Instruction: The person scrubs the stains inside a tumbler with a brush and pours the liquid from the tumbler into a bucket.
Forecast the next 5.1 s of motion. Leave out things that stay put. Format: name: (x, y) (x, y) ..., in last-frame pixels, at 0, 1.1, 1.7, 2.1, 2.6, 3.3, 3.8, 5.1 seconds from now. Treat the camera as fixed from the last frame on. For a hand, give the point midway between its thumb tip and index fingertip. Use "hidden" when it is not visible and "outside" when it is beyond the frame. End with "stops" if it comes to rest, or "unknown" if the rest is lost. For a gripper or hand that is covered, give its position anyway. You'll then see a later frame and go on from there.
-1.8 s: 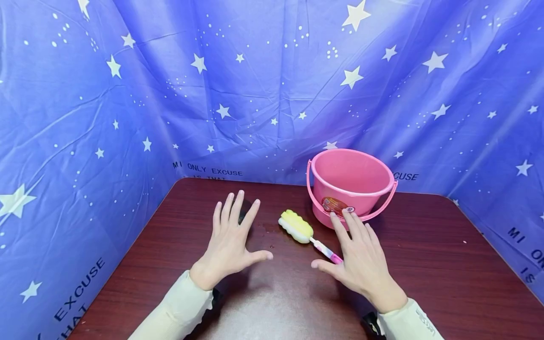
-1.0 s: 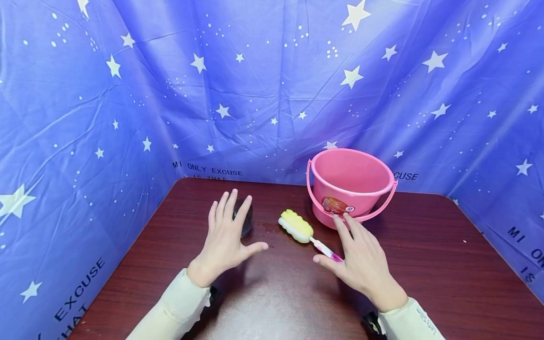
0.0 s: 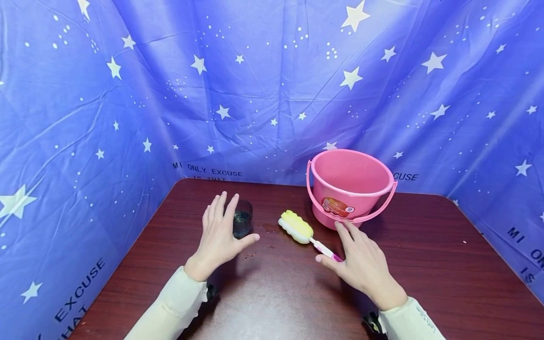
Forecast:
left hand: (254, 217) (241, 213) (239, 214) (240, 217) (243, 215) stops
right hand: (334, 240) (335, 246) (336, 254) (339, 256) (337, 258) (342, 263) (343, 262) (343, 253)

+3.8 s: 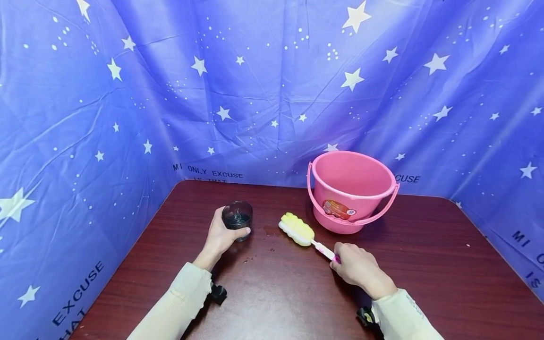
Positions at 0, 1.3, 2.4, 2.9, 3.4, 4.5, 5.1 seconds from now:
yellow sponge brush with pink handle: (313, 243) (313, 239) (313, 237) (313, 236) (313, 235) (311, 231) (309, 229)
right hand: (344, 265) (344, 256) (344, 253) (344, 253) (343, 252) stops

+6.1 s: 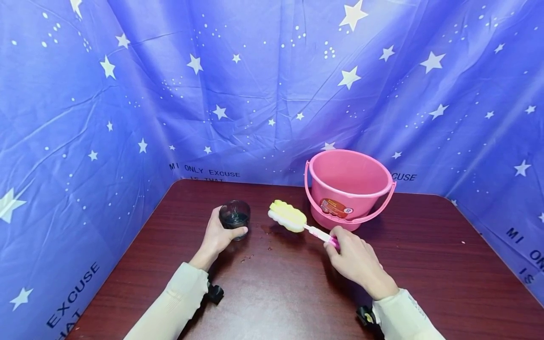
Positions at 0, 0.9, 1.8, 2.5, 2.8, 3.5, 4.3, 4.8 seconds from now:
yellow sponge brush with pink handle: (306, 227) (300, 223) (286, 215) (278, 213) (275, 213) (270, 211) stops
right hand: (337, 245) (331, 241) (319, 232) (310, 229) (308, 228) (303, 221) (301, 217) (299, 213)

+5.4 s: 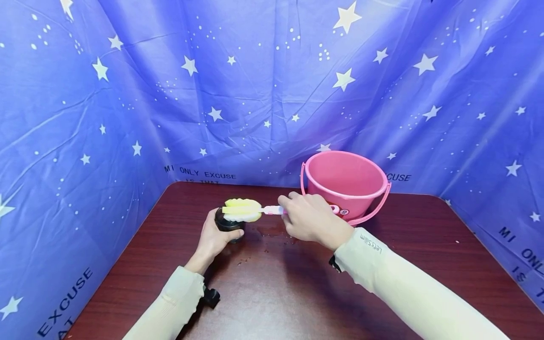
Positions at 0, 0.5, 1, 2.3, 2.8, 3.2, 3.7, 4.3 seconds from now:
yellow sponge brush with pink handle: (263, 210) (261, 207) (260, 205) (252, 202) (249, 203) (247, 206) (248, 207) (247, 211)
right hand: (293, 212) (291, 208) (288, 202) (276, 197) (268, 196) (264, 201) (264, 204) (263, 207)

